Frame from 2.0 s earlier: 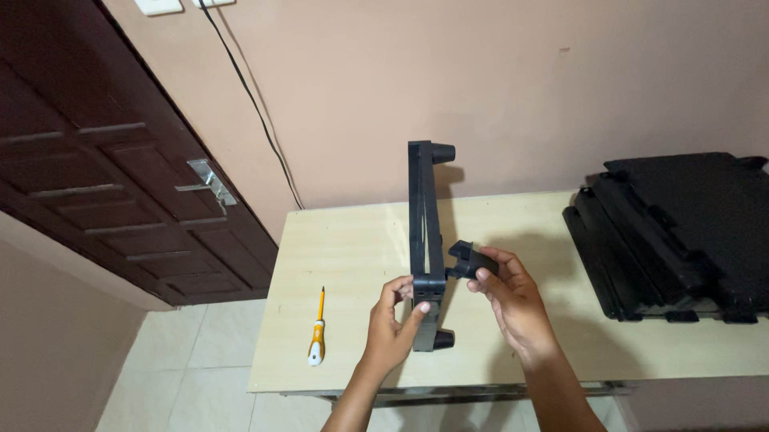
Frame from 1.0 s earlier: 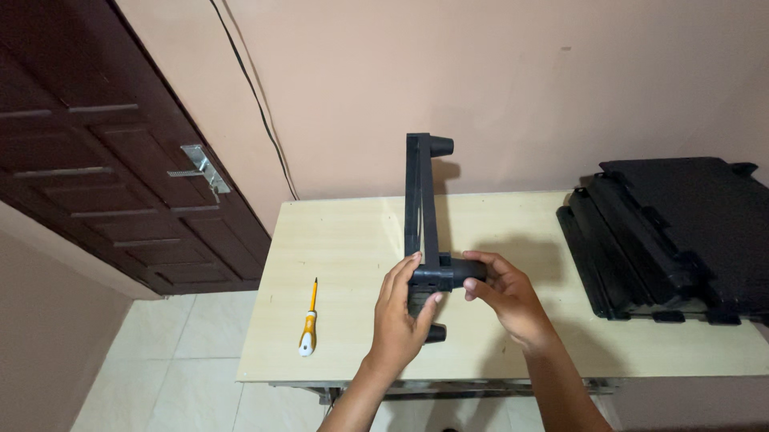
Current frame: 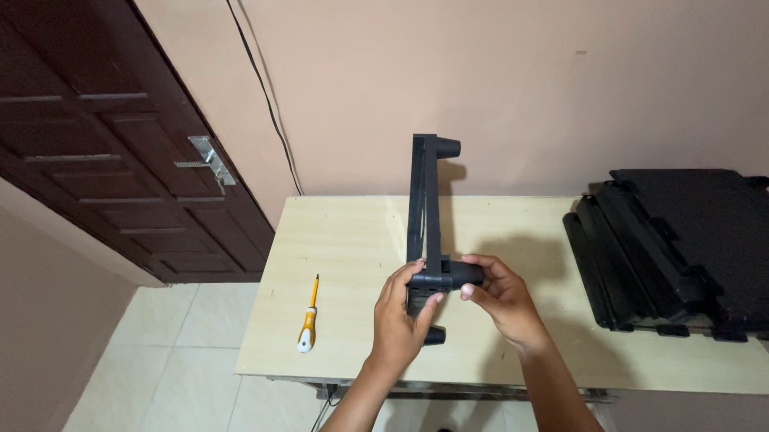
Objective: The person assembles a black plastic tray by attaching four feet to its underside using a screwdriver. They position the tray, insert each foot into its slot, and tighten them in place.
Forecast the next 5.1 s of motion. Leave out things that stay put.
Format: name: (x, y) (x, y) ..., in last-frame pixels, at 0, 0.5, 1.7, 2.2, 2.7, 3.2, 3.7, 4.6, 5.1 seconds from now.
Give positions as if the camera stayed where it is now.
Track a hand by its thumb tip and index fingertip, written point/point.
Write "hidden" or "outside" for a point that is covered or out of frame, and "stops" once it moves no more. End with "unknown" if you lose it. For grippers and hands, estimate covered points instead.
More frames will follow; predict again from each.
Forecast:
black plastic tapered foot: (463, 275) (460, 273) (460, 273) (457, 273) (459, 271) (453, 270) (451, 273) stops
right hand: (464, 288)/(463, 261) (461, 288)/(462, 263) (457, 289)/(461, 263) (454, 290)/(457, 263) (458, 289)/(456, 267) (458, 281)/(463, 273) (454, 280)/(459, 270) (450, 283)/(454, 271) (446, 280)/(453, 274)

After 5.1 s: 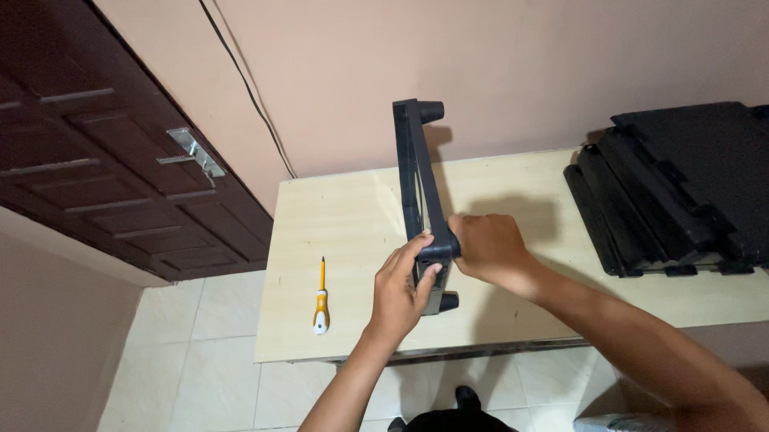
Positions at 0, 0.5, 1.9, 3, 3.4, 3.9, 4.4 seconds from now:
black plastic tray: (419, 208) (426, 199) (428, 194) (419, 194) (422, 182) (418, 173) (429, 178)
black plastic tapered foot: (455, 244) (454, 208) (451, 190) (414, 213) (403, 207) (400, 214) (371, 209)
left hand: (437, 266)/(427, 238) (438, 245)/(412, 194) (435, 204)/(418, 181) (395, 225)/(399, 190) (384, 219)/(386, 187) (419, 224)/(379, 192) (386, 212)/(328, 174)
right hand: (454, 249)/(461, 241) (457, 216)/(455, 203) (464, 206)/(459, 195) (471, 209)/(463, 187) (499, 139)/(498, 134) (451, 84)/(459, 108) (492, 116)/(493, 130)

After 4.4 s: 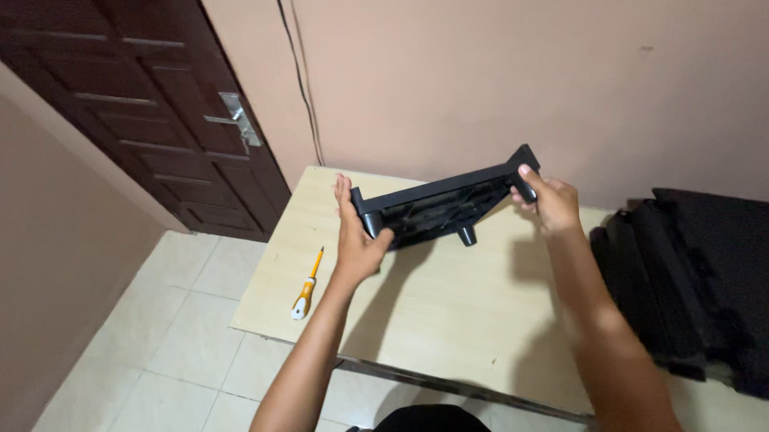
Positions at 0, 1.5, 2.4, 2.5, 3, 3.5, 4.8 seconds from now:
black plastic tray: (440, 210) (432, 265) (430, 258) (430, 259) (432, 256) (418, 273) (415, 258)
left hand: (386, 229)/(342, 177) (362, 331)/(347, 293) (363, 281)/(353, 257) (364, 281)/(353, 256) (369, 265)/(352, 243) (390, 221)/(380, 194) (358, 255)/(342, 234)
right hand: (523, 170)/(521, 183) (479, 344)/(497, 333) (485, 307)/(496, 300) (486, 306)/(498, 300) (487, 295)/(507, 289) (468, 235)/(490, 216) (464, 288)/(491, 277)

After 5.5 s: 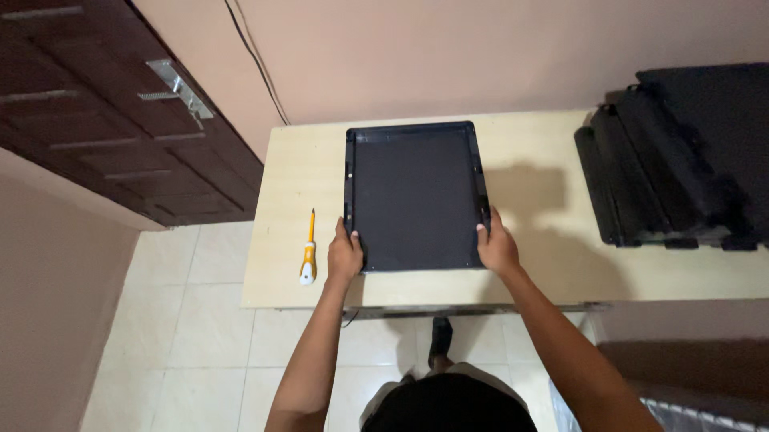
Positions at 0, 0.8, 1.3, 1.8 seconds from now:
left hand: (353, 233)/(338, 217) (349, 233)/(334, 218) (351, 233)/(336, 218) (354, 243)/(324, 226)
right hand: (480, 227)/(495, 204) (477, 225)/(492, 203) (476, 225)/(491, 203) (572, 266)/(566, 253)

